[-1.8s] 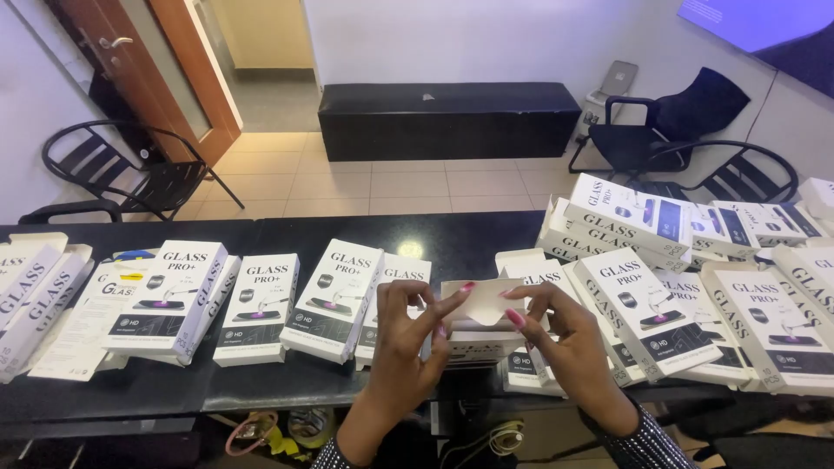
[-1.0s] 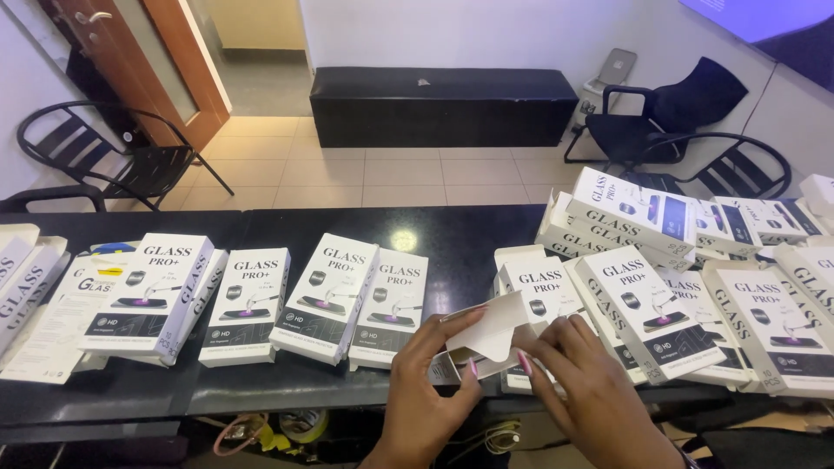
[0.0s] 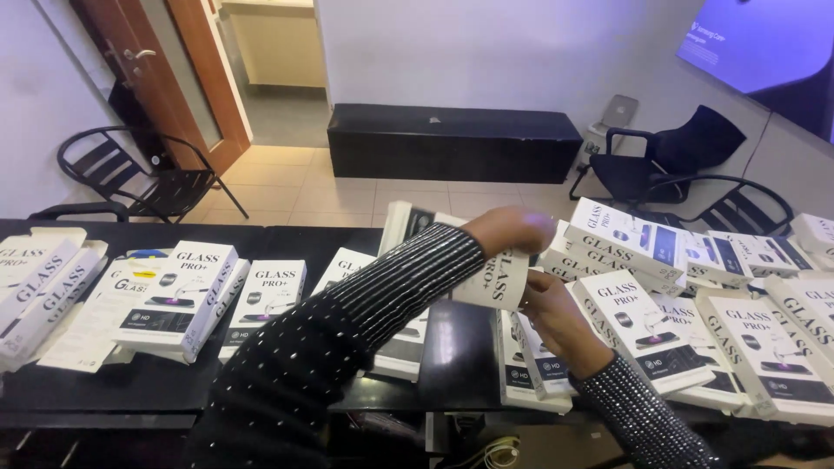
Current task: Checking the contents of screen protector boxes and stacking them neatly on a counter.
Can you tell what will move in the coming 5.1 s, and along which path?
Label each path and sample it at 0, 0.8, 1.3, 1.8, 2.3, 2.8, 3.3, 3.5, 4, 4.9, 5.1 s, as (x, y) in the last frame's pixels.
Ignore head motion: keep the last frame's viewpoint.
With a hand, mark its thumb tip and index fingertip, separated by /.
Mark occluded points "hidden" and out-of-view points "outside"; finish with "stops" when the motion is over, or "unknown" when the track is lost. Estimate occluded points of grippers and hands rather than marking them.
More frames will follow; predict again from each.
white Glass Pro+ box: (467, 261) (442, 246) (449, 261) (451, 309) (455, 298) stops
white Glass Pro+ box: (542, 349) (542, 349) (542, 349) (542, 349) (542, 349) (542, 349) (542, 349) (542, 349) (541, 295) (590, 301) (597, 325)
stack of white protector sleeves: hidden (541, 269) (564, 277) (629, 269) (548, 288) (605, 290) (566, 350) (567, 352) (578, 343) (696, 359) (615, 380)
left hand: (534, 239)/(534, 243) (530, 235)/(516, 241) (534, 233)/(526, 245) (479, 235)/(460, 238) (523, 279)/(495, 268) (524, 288)/(519, 287) (520, 337)/(513, 315) (521, 338)/(513, 316) (532, 333)/(516, 302) (560, 289)/(561, 296) (561, 313)/(577, 298)
right hand: (502, 280)/(492, 272) (528, 261)/(531, 258) (557, 274)/(562, 262) (672, 298)/(650, 277) (559, 259)/(567, 236) (597, 289)/(596, 278) (559, 337)/(562, 324) (558, 339)/(561, 328) (579, 332)/(576, 325) (660, 392)/(640, 350) (596, 396)/(586, 359)

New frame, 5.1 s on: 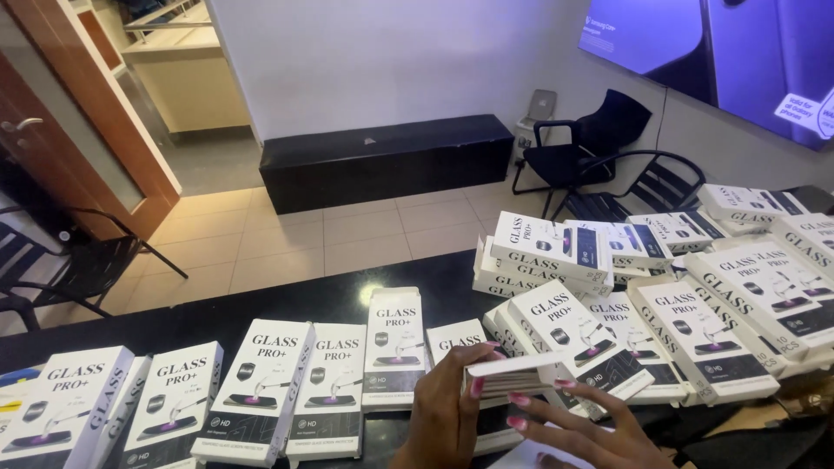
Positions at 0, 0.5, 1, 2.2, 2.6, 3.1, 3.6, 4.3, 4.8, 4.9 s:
white Glass Pro+ box: (515, 388) (511, 406) (492, 397) (477, 408) (402, 410) (392, 434) (369, 467) (420, 432) outside outside
stack of white protector sleeves: (541, 457) (580, 459) (682, 453) (684, 444) (501, 339) (471, 424) stops
dark glass screen protector: hidden hidden hidden hidden hidden hidden hidden (445, 403) (432, 306) (412, 299)
left hand: (474, 381)/(492, 353) (465, 414)/(494, 435) (512, 435)/(526, 386) (512, 459)/(521, 398) (430, 423)/(427, 356) (449, 454)/(440, 395) (453, 464)/(443, 388) (462, 428)/(440, 376) (436, 446)/(403, 381) (419, 462)/(384, 389)
right hand: (539, 451)/(517, 417) outside/(581, 433) outside/(644, 425) (668, 467)/(673, 424) (498, 336)/(524, 303) (566, 433)/(558, 436) (493, 446)/(474, 393) (471, 398)/(456, 369) (488, 230)/(490, 211) (474, 222)/(475, 206)

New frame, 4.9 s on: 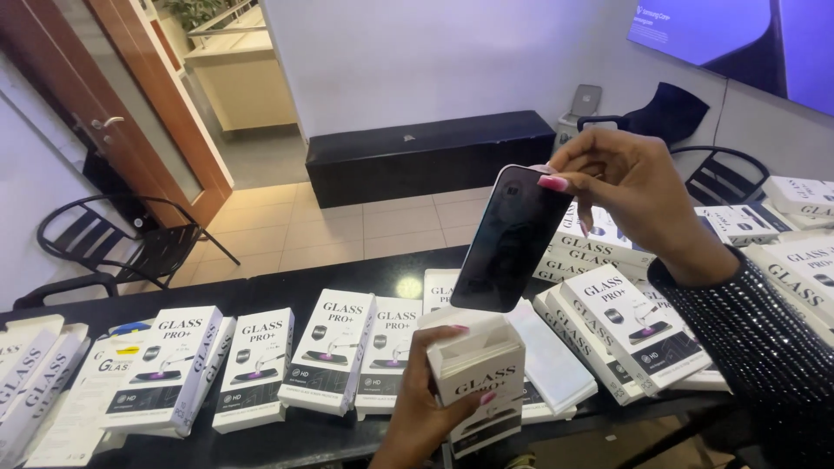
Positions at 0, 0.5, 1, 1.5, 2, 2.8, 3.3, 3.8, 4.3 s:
white Glass Pro+ box: (477, 383) (360, 441) (428, 396) (489, 426) (475, 395) (443, 389) (472, 366) (465, 351) (463, 374)
stack of white protector sleeves: (550, 362) (550, 362) (505, 338) (494, 327) (401, 384) (349, 372) (392, 333) (442, 327) (342, 331)
dark glass screen protector: (511, 238) (441, 318) (424, 317) stops
left hand: (493, 397)/(460, 337) (377, 456)/(333, 408) (444, 434)/(415, 385) (479, 463)/(478, 417) (477, 443)/(459, 379) (469, 419)/(447, 398) (447, 385)/(457, 362) (431, 386)/(436, 364) (449, 384)/(450, 349)
right hand: (552, 188)/(552, 174) (448, 263)/(450, 265) (525, 353)/(554, 338) (533, 333)/(548, 312) (574, 429)/(514, 392) (523, 412)/(484, 386) (517, 363)/(509, 344) (500, 341)/(500, 318) (460, 327)/(470, 295)

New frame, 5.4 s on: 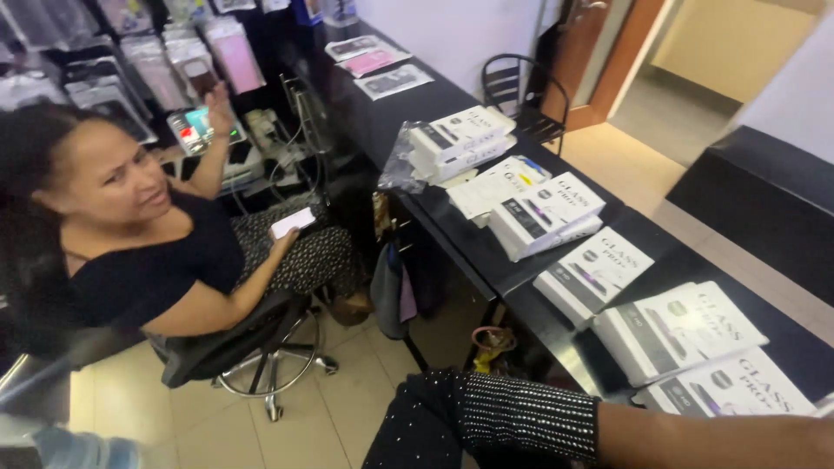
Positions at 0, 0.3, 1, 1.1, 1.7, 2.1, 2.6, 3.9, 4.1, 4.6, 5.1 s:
left hand: outside/(821, 465) outside outside outside outside outside outside outside outside outside outside

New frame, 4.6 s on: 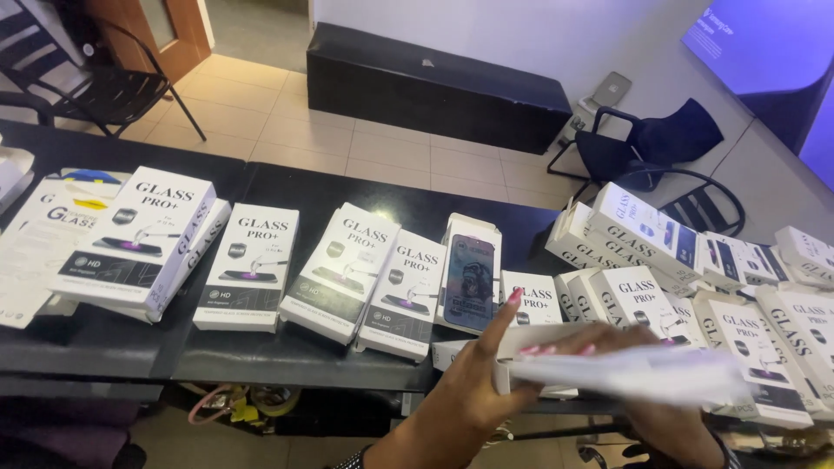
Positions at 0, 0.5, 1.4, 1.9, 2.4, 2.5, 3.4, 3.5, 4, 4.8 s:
white Glass Pro+ box: (515, 362) (540, 329) (531, 339) (504, 317) stops
stack of white protector sleeves: (632, 374) (630, 265) (644, 264) (597, 298) (576, 304) (571, 314) (557, 313) (556, 314) (559, 312) (551, 305)
left hand: (534, 393)/(542, 369) (523, 353)/(538, 332) (512, 367)/(506, 307) (512, 331)/(490, 265) (510, 327)/(488, 263) (510, 327)/(487, 263) (508, 327)/(491, 281) (503, 326)/(492, 289) (503, 318)/(497, 285) (500, 328)/(504, 302)
right hand: (584, 374)/(571, 364) (588, 287)/(597, 246) (621, 272)/(592, 254) (573, 304)/(597, 273) (568, 285)/(565, 259) (565, 284)/(562, 257) (521, 319)/(565, 275) (522, 321)/(560, 276) (519, 325)/(579, 278) (653, 293)/(645, 269)

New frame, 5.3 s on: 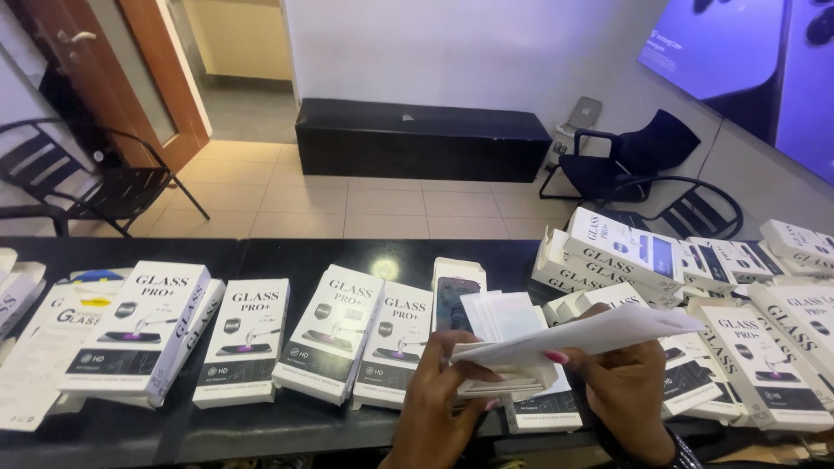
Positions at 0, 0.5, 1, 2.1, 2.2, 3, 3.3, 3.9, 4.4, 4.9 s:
white Glass Pro+ box: (503, 375) (497, 377) (501, 373) (502, 404) (502, 405) (494, 401) (493, 400) (491, 379) (495, 372) (501, 370)
thin bunch of white protector sleeves: (580, 336) (514, 334) (502, 344) hidden hidden hidden hidden hidden hidden hidden
thin bunch of white protector sleeves: hidden hidden hidden hidden hidden hidden hidden (532, 324) (633, 319) (680, 439)
left hand: (496, 400)/(493, 366) (490, 392)/(490, 369) (497, 388)/(493, 374) (471, 403)/(464, 407) (475, 408)/(464, 406) (467, 410)/(480, 387) (425, 425)/(468, 384) (466, 402)/(477, 367) (477, 386)/(476, 367) (476, 388)/(482, 359)
right hand: (552, 354)/(571, 332) (499, 353)/(500, 315) (528, 343)/(533, 336) (506, 436)/(522, 405) (501, 436)/(517, 403) (499, 422)/(489, 399) (580, 373)/(574, 365) (526, 334)/(558, 306) (630, 329)/(630, 296) (637, 426)/(646, 409)

